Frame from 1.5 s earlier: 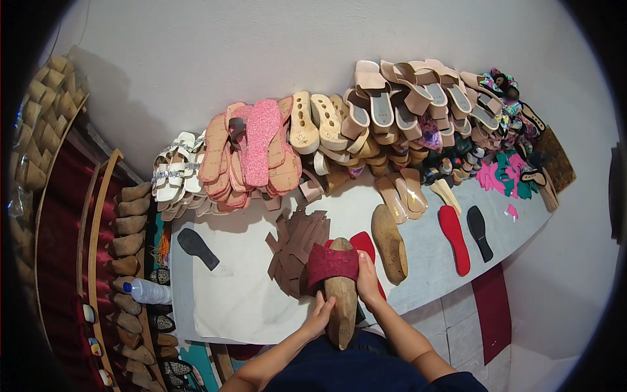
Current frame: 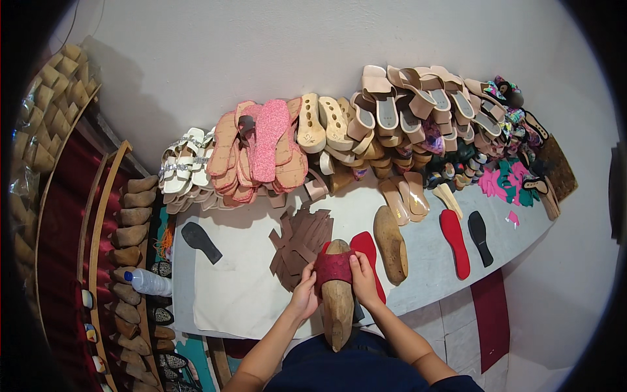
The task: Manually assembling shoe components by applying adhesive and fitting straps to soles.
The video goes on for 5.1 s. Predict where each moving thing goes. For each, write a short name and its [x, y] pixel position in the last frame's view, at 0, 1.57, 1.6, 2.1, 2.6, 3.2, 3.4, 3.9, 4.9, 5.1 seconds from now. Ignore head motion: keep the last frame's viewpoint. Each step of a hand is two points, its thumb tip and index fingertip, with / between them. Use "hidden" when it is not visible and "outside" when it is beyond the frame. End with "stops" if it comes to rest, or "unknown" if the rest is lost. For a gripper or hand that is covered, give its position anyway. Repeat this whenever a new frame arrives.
wooden shoe last: [337, 296] [320, 298] [320, 298] [324, 298] [324, 297] [331, 295] [333, 295] [334, 297] stops
left hand: [314, 271]/[319, 259] [296, 264]/[320, 262] [297, 264]/[320, 262] [302, 264]/[323, 263] [300, 264]/[322, 262] [309, 265]/[328, 265] [305, 266]/[316, 261] [307, 269]/[308, 270] [315, 263]/[327, 258] [312, 263]/[322, 258]
right hand: [353, 256]/[347, 255] [345, 259]/[342, 266] [347, 259]/[345, 264] [348, 262]/[340, 268] [348, 260]/[347, 275] [345, 255]/[337, 263] [348, 256]/[335, 264] [350, 256]/[336, 265] [359, 257]/[343, 257] [356, 257]/[339, 260]

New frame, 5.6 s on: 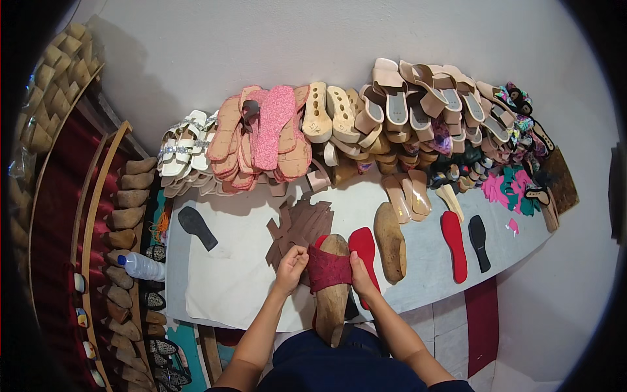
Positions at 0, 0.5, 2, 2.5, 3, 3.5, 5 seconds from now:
left hand: [306, 254]/[309, 256] [312, 249]/[324, 250] [300, 258]/[315, 252] [317, 253]/[331, 252] [318, 254]/[330, 253] [315, 262]/[312, 255] [312, 263]/[312, 252]
right hand: [353, 251]/[333, 253] [357, 251]/[333, 253] [345, 252]/[325, 255] [355, 246]/[352, 244] [351, 245]/[348, 243] [353, 246]/[349, 245] [344, 240]/[344, 259]

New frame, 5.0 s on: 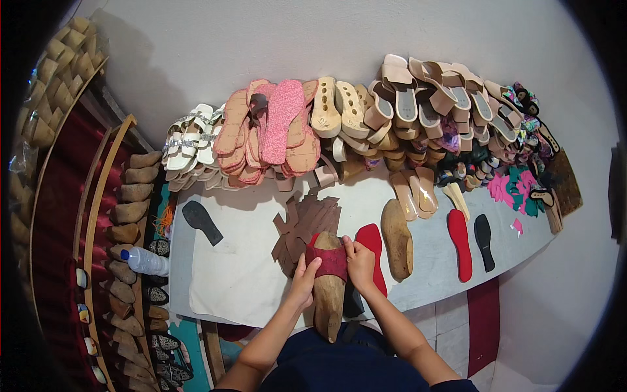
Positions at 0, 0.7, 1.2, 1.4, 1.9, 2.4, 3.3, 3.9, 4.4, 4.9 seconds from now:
wooden shoe last: [328, 288] [327, 289] [327, 288] [332, 287] [338, 290] [330, 291] [327, 289] [336, 276] [441, 243] [440, 248]
red sandal with maroon strap: [326, 264] [325, 265] [323, 264] [326, 263] [330, 268] [319, 271] [312, 269] [275, 238] [340, 249] [402, 241]
left hand: [318, 259]/[318, 248] [318, 261]/[318, 250] [315, 260]/[315, 249] [310, 256]/[320, 249] [313, 261]/[309, 245] [291, 245]/[327, 247] [279, 258]/[322, 253] [238, 223]/[284, 207] [309, 220]/[359, 220] [377, 215]/[407, 205]
right hand: [351, 236]/[350, 256] [349, 246]/[346, 264] [349, 253]/[344, 272] [348, 255]/[338, 263] [351, 256]/[330, 260] [342, 258]/[328, 259] [342, 276]/[333, 267] [355, 307]/[354, 277] [432, 267]/[443, 252] [430, 276]/[443, 259]

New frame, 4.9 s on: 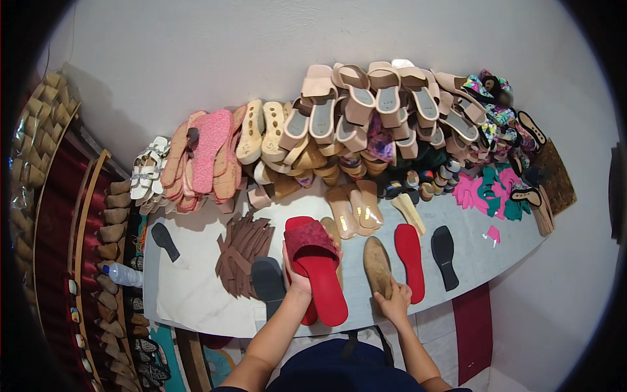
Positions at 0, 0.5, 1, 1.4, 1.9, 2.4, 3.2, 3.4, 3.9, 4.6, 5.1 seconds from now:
wooden shoe last: [378, 269] [401, 290] stops
red sandal with maroon strap: [315, 265] [358, 262] [348, 244] [356, 252] [372, 257] [374, 258] [366, 276] [368, 282] [366, 269] [365, 273] [357, 270]
left hand: [287, 238]/[322, 227] [325, 238]/[363, 226] [374, 264]/[375, 257] [367, 273]/[366, 273] [383, 283]/[371, 280] [383, 277]/[383, 283] [353, 275]/[362, 281] [350, 273]/[361, 274] [347, 274]/[374, 283] [349, 278]/[373, 290] [336, 272]/[368, 285]
right hand: [376, 296]/[394, 277] [371, 300]/[366, 290] [371, 283]/[380, 276] [401, 249]/[394, 254] [398, 202]/[397, 200] [399, 212]/[403, 204] [361, 229]/[370, 215] [363, 233]/[368, 220] [395, 230]/[394, 225] [396, 228]/[403, 220] [427, 247]/[438, 238]

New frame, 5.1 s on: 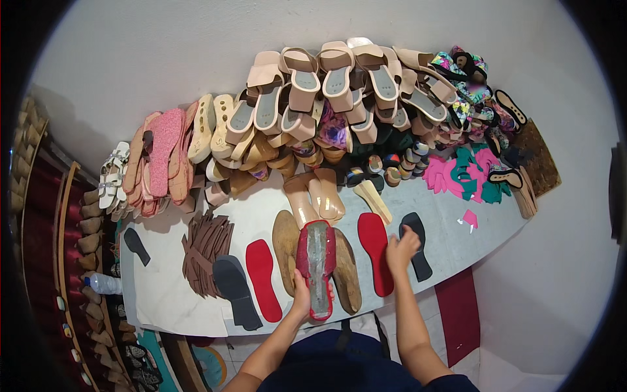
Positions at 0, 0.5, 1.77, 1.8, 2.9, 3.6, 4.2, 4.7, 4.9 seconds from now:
red sandal with maroon strap: [316, 266] [351, 252] [380, 238] [379, 238] [382, 238] [396, 238] stops
black rubber outsole: [415, 245] [415, 241] [436, 228] [434, 228] [423, 223] [435, 226] stops
left hand: [294, 269]/[330, 281] [329, 259]/[361, 260] [360, 244]/[389, 251] [363, 244]/[390, 252] [382, 251]/[386, 250] [407, 252]/[404, 253] stops
right hand: [393, 236]/[406, 227] [401, 254]/[424, 234] [425, 230]/[416, 226] [419, 234]/[414, 224] [399, 241]/[413, 217] [421, 196]/[420, 191] [401, 185]/[398, 186] [405, 173]/[399, 193] [406, 173]/[400, 193]

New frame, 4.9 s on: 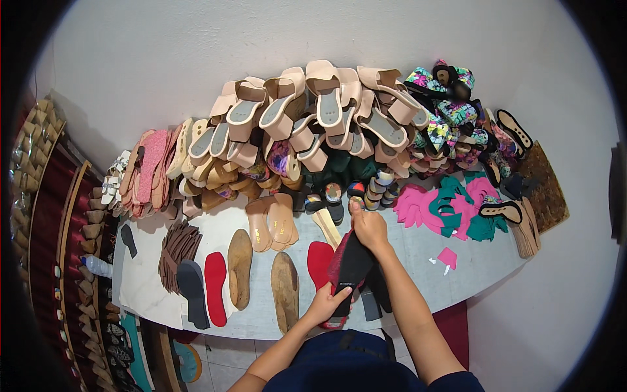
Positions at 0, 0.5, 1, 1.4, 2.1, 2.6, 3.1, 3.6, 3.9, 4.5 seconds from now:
red sandal with maroon strap: [335, 270] [339, 268] [328, 272] [336, 271] [348, 271] [343, 273] [346, 265] [343, 268] [339, 268] [300, 257]
black rubber outsole: [353, 268] [355, 264] [341, 264] [346, 277] [360, 275] [358, 273] [361, 263] [359, 268] [354, 266] [315, 252]
left hand: [350, 289]/[346, 289] [347, 296]/[344, 282] [342, 293]/[337, 278] [348, 296]/[341, 279] [346, 312]/[350, 289] [337, 317]/[353, 294] [349, 302]/[350, 284] [350, 294]/[350, 281] [345, 305]/[351, 291] [319, 284]/[323, 273]
right hand: [355, 204]/[354, 224] [360, 201]/[361, 222] [389, 200]/[375, 205] [343, 234]/[341, 229] [371, 208]/[365, 231] [368, 208]/[365, 234] [371, 198]/[368, 223] [371, 201]/[370, 224] [361, 205]/[361, 228] [355, 213]/[368, 209]

